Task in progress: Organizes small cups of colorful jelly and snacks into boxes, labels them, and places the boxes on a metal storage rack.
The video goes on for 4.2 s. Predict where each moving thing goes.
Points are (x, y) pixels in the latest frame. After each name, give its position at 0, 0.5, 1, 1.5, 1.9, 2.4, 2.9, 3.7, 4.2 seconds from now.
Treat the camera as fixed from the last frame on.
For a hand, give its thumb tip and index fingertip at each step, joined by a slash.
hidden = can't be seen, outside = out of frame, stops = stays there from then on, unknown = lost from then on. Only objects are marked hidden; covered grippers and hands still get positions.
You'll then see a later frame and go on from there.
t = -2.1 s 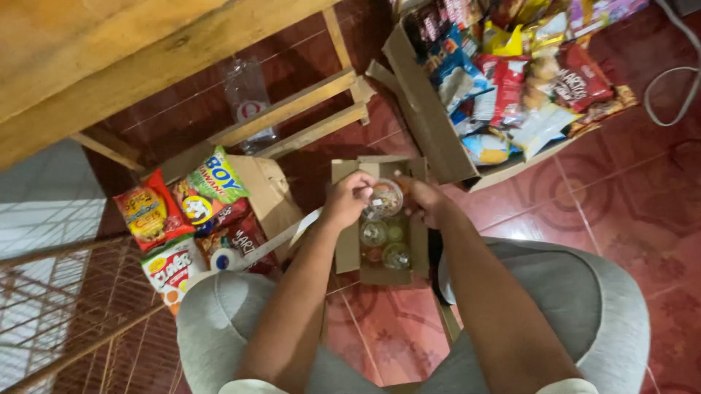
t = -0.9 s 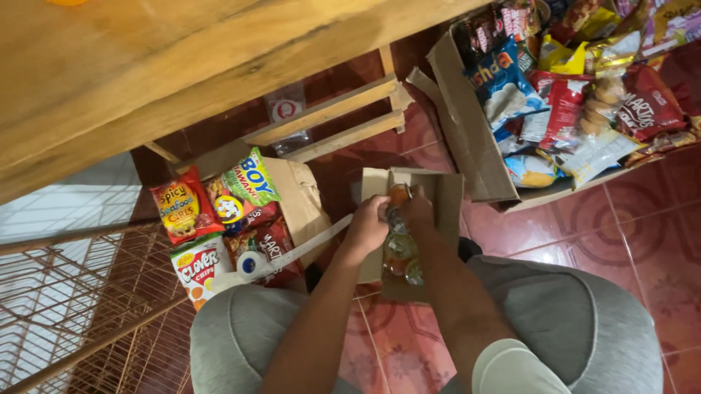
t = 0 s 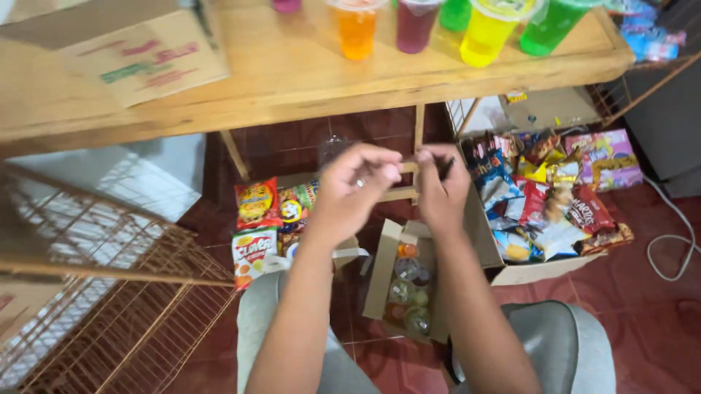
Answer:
white label sticker roll: (301, 254) (301, 254) (280, 231) (332, 242) (387, 235) (410, 236) (416, 211) (418, 210) (423, 212)
black marker pen: (447, 169) (318, 229) (285, 250) (341, 230) (412, 221) (442, 219) (449, 206) (438, 214) (437, 216)
left hand: (393, 171)/(395, 161) (264, 224)/(266, 218) (263, 245)/(262, 233) (291, 266)/(300, 237) (370, 246)/(379, 226) (400, 237)/(411, 219) (401, 218)/(400, 199) (400, 213)/(399, 207) (407, 214)/(402, 211)
right hand: (423, 154)/(422, 156) (309, 243)/(308, 235) (292, 271)/(282, 243) (325, 258)/(327, 245) (396, 247)/(393, 235) (427, 236)/(421, 232) (419, 218)/(413, 214) (410, 227)/(415, 212) (414, 226)/(419, 211)

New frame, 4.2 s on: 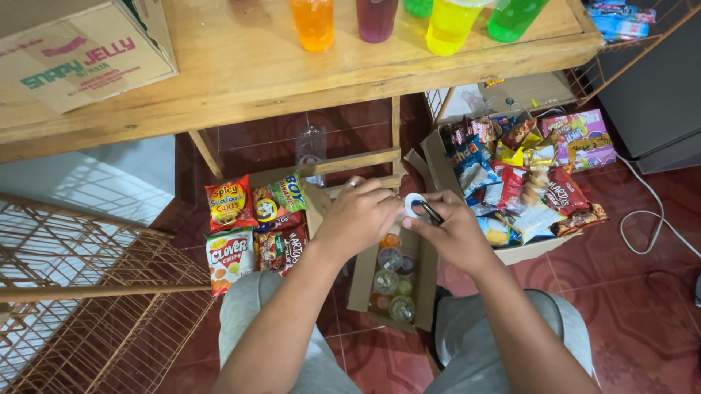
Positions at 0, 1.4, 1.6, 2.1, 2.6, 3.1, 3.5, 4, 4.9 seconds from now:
white label sticker roll: (415, 206) (414, 205) (413, 205) (394, 205) (310, 219) (282, 234) (280, 236) (282, 259) hidden
black marker pen: (430, 212) (429, 212) (432, 210) (416, 205) (341, 208) (312, 210) (311, 215) (291, 258) (325, 209)
left hand: (401, 212)/(396, 209) (396, 210)/(394, 206) (397, 208)/(399, 192) (385, 214)/(386, 196) (291, 232)/(296, 218) (269, 216)/(269, 209) (260, 219)/(266, 214) (264, 251)/(249, 249) (293, 238)/(304, 215)
right hand: (408, 223)/(412, 208) (408, 223)/(412, 207) (408, 225)/(413, 210) (393, 225)/(394, 214) (322, 233)/(321, 220) (303, 231)/(302, 229) (298, 242)/(293, 231) (289, 274)/(284, 256) (305, 222)/(309, 214)

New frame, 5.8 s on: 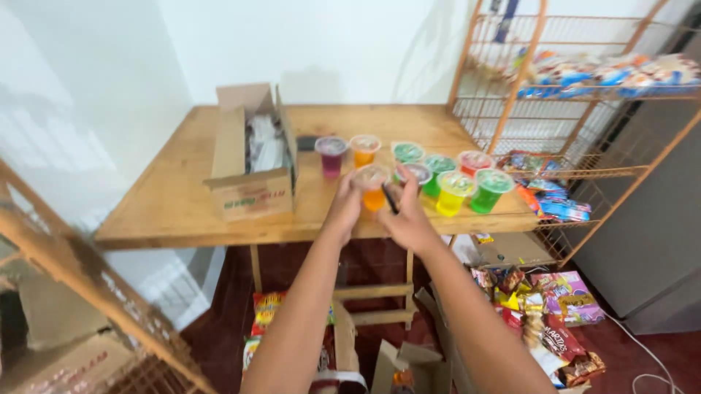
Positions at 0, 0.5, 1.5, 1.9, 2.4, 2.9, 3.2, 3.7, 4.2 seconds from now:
orange jelly cup: (372, 187) (413, 286) (435, 315) (425, 315) (423, 316) (425, 321) (425, 319) (433, 329) (429, 332)
black marker pen: (391, 199) (453, 292) (463, 321) (451, 327) (447, 329) (458, 323) (459, 324) (493, 319) (482, 361)
left hand: (359, 179)/(359, 169) (430, 302)/(401, 263) (446, 329)/(438, 298) (437, 330)/(429, 303) (431, 327)/(424, 299) (439, 333)/(430, 303) (438, 333)/(430, 304) (445, 346)/(437, 311) (440, 355)/(438, 317)
right hand: (379, 214)/(400, 166) (427, 303)/(448, 254) (440, 319)/(441, 316) (429, 328)/(431, 326) (425, 330)/(429, 329) (431, 321)/(438, 315) (431, 318)/(441, 312) (520, 307)/(466, 312) (442, 341)/(460, 343)

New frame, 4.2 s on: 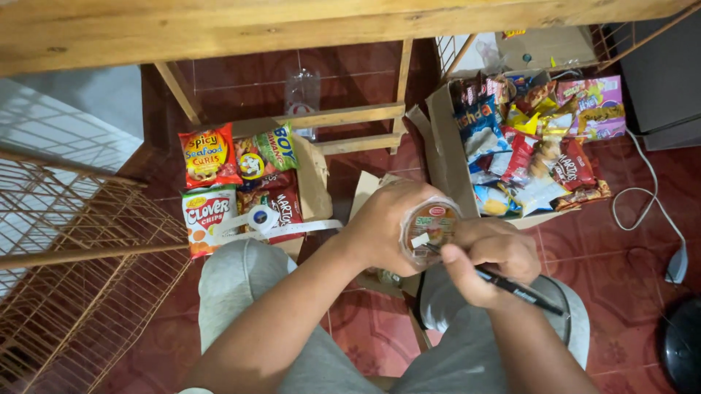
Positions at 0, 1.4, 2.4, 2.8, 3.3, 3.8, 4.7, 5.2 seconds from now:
orange jelly cup: (429, 232) (429, 229) (423, 198) (403, 214) (403, 217) (404, 213) stops
black marker pen: (504, 283) (522, 243) (455, 191) (434, 213) (423, 219) (418, 220) hidden hidden
left hand: (439, 259)/(446, 211) (443, 248)/(442, 208) (424, 226)/(418, 184) (390, 224)/(394, 210) (396, 207)/(394, 204) (396, 199)/(398, 197) (395, 205)/(398, 198) (384, 211)/(392, 199)
right hand: (445, 244)/(475, 254) (513, 227)/(510, 229) (433, 200)/(438, 200) (415, 218)/(414, 216) (417, 221)/(422, 212) (417, 227)/(421, 210) (402, 218)/(414, 198) (407, 217)/(421, 202)

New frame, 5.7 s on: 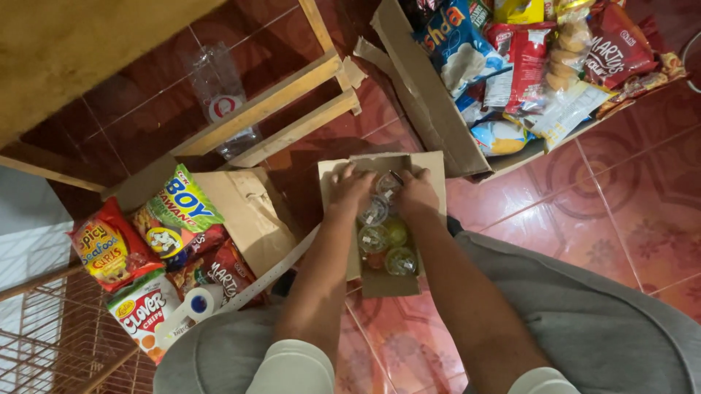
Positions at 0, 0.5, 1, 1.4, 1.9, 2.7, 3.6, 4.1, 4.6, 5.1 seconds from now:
purple jelly cup: (373, 211) (373, 211) (373, 211) (373, 211) (373, 211) (373, 211) (358, 190) (374, 191) (386, 205) (388, 200)
orange jelly cup: (387, 186) (386, 184) (387, 186) (389, 184) (390, 178) (383, 171) stops
black marker pen: (398, 178) (400, 188) (402, 198) (407, 192) (419, 177) hidden hidden (416, 178) (405, 188) (405, 185)
left hand: (373, 176)/(353, 163) (359, 198)/(370, 173) (358, 205)/(367, 175) (360, 204)/(373, 174) (379, 181)/(374, 171) (371, 194)/(375, 194) (353, 175)/(355, 176) (371, 178)/(370, 175) (367, 183)/(373, 193) (372, 196)/(375, 197)
right hand: (398, 189)/(400, 172) (397, 188)/(398, 170) (397, 202)/(406, 193) (396, 193)/(412, 196) (402, 186)/(403, 183) (394, 212)/(397, 196) (373, 213)/(381, 196) (402, 176)/(401, 185) (395, 204)/(398, 191) (399, 193)/(409, 185)

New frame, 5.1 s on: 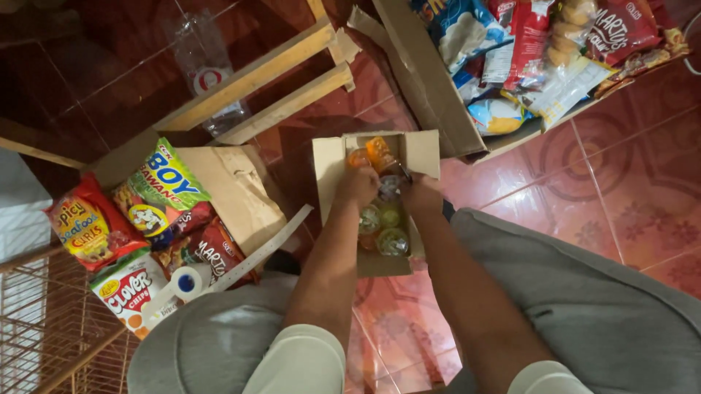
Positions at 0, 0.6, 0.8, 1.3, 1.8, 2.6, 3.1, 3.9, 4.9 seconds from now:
orange jelly cup: (381, 154) (381, 154) (381, 154) (383, 156) (380, 155) (380, 157) (392, 153) (403, 160) (374, 170)
black marker pen: (406, 173) (404, 170) (403, 169) (400, 166) (397, 166) (391, 161) (410, 135) (434, 149) (412, 153)
left hand: (373, 183)/(376, 184) (379, 181)/(382, 174) (378, 189)/(382, 184) (370, 177)/(369, 157) (356, 174)/(367, 155) (368, 174)/(368, 159) (369, 153)/(373, 152) (395, 174)/(393, 169) (365, 162)/(375, 157)
right hand: (401, 181)/(410, 174) (403, 185)/(407, 175) (403, 187)/(405, 175) (392, 174)/(400, 153) (388, 169)/(398, 162) (401, 176)/(401, 164) (405, 142)/(411, 129) (420, 155)/(420, 160) (400, 160)/(408, 157)

